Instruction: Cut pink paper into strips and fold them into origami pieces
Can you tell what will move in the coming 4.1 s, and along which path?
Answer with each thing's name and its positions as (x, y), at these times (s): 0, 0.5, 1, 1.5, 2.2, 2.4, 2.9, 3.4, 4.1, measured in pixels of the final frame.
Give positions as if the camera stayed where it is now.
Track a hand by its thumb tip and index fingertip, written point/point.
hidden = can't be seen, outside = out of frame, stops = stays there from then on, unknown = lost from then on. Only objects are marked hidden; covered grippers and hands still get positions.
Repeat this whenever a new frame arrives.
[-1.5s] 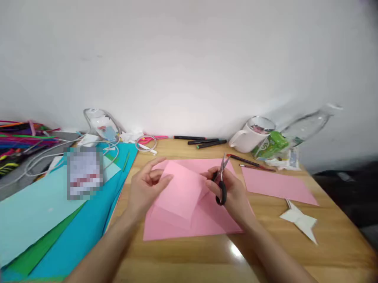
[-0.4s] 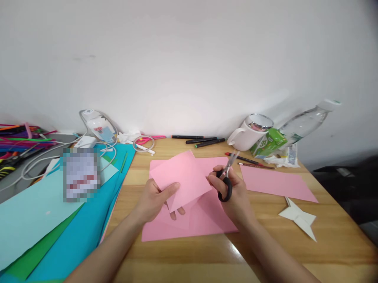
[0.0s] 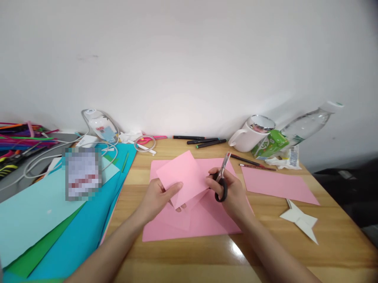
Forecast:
black-handled scissors: (221, 178) (209, 183) (195, 198) (207, 186) (211, 186) (209, 187) (212, 188) (212, 190) (217, 198)
creased pink paper strip: (176, 219) (176, 219) (176, 219) (176, 219) (176, 219) (173, 204) (178, 205) (180, 206) (188, 182)
small pink paper squares: (182, 179) (188, 182) (190, 181) (203, 172) (218, 169) stops
left hand: (183, 184)/(184, 191) (174, 204)/(173, 170) (158, 236)/(177, 184) (161, 221)/(178, 181) (161, 225)/(183, 181) (169, 197)/(180, 176) (174, 182)/(173, 177) (174, 180)/(173, 173) (173, 181)/(175, 165)
right hand: (209, 177)/(210, 174) (206, 184)/(205, 174) (192, 208)/(190, 197) (213, 188)/(203, 184) (204, 194)/(205, 187) (200, 196)/(203, 187) (201, 201)/(203, 188) (198, 202)/(205, 191) (214, 193)/(207, 198)

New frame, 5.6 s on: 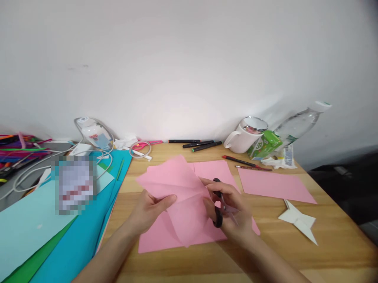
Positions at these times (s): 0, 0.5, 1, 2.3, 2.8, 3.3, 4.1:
black-handled scissors: (221, 206) (208, 199) (207, 204) (205, 207) (205, 207) (205, 204) (218, 189)
creased pink paper strip: (180, 197) (179, 208) (178, 205) (178, 207) (178, 206) (179, 207) (182, 191)
left hand: (175, 197)/(177, 192) (171, 196)/(173, 189) (170, 194)/(170, 187) (170, 194)/(172, 192) (171, 193)/(173, 191) (171, 194)/(173, 192) (175, 193)/(170, 163)
right hand: (206, 201)/(208, 190) (194, 217)/(196, 203) (192, 222)/(192, 210) (192, 218)/(195, 211) (190, 218)/(191, 210) (190, 213)/(193, 209) (198, 191)/(206, 187)

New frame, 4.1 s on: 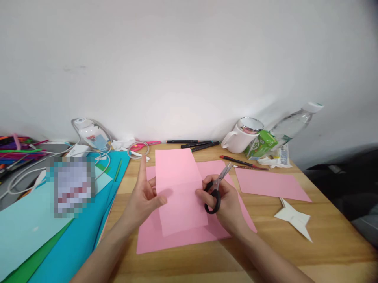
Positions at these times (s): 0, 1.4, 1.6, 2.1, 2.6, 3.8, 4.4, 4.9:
black-handled scissors: (216, 189) (204, 228) stops
creased pink paper strip: (180, 191) (155, 210) (157, 212) (157, 212) (157, 213) (158, 208) (157, 216) (159, 217)
left hand: (173, 193)/(168, 163) (152, 200)/(158, 180) (155, 203)/(162, 183) (157, 202)/(163, 181) (156, 204)/(164, 183) (159, 203)/(164, 185) (163, 206)/(167, 197) (162, 207)/(168, 193)
right hand: (196, 191)/(204, 187) (212, 267)/(194, 239) (209, 264)/(192, 237) (210, 266)/(191, 237) (211, 266)/(191, 239) (210, 266)/(194, 239) (209, 264)/(193, 239) (206, 262)/(195, 238)

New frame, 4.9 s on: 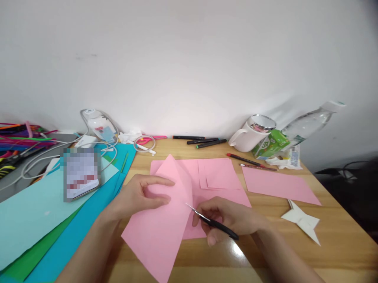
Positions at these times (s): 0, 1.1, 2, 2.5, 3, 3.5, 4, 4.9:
black-handled scissors: (209, 222) (209, 219) (211, 208) (208, 198) (193, 202) (178, 200) (188, 192) (191, 195)
creased pink paper strip: (165, 208) (165, 207) (166, 193) (176, 158) (161, 166) (162, 162) (172, 153) (167, 164)
left hand: (169, 199)/(174, 186) (169, 199)/(174, 183) (145, 162)/(161, 155) (194, 224)/(195, 190) (169, 176)/(176, 171) (165, 172)/(166, 176) (176, 162)/(176, 172) (174, 173)/(175, 175)
right hand: (212, 255)/(199, 231) (211, 250)/(199, 229) (206, 230)/(198, 217) (197, 208)/(196, 202) (183, 214)/(181, 198) (165, 214)/(169, 200) (174, 203)/(179, 193) (177, 208)/(180, 192)

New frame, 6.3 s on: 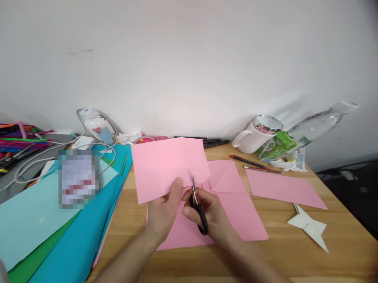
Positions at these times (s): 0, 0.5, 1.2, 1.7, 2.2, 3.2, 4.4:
creased pink paper strip: (171, 167) (171, 167) (173, 169) (174, 172) (174, 172) (176, 171) (181, 171)
left hand: (180, 179)/(181, 185) (181, 180)/(181, 183) (173, 178)/(168, 169) (173, 181)/(167, 169) (173, 181)/(168, 169) (173, 180)/(170, 169) (177, 182)/(175, 170)
right hand: (180, 217)/(185, 204) (179, 215)/(185, 206) (179, 219)/(184, 202) (179, 220)/(186, 200) (177, 219)/(187, 202) (178, 214)/(186, 201) (182, 211)/(188, 192)

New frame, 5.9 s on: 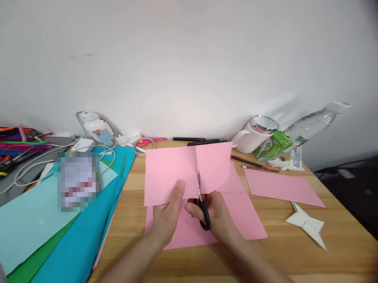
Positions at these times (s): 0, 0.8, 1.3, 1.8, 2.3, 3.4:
black-handled scissors: (201, 201) (210, 196) (202, 204) (198, 205) (203, 204) (206, 208)
creased pink paper strip: (188, 172) (185, 170) (172, 179) (174, 183) (176, 187) (176, 195)
left hand: (180, 183)/(180, 172) (197, 199)/(201, 199) (123, 151)/(157, 161) unknown
right hand: (181, 210)/(193, 206) (192, 200)/(198, 194) (188, 222)/(199, 208) (184, 219)/(196, 206) (197, 229)/(188, 212) (199, 223)/(194, 215)

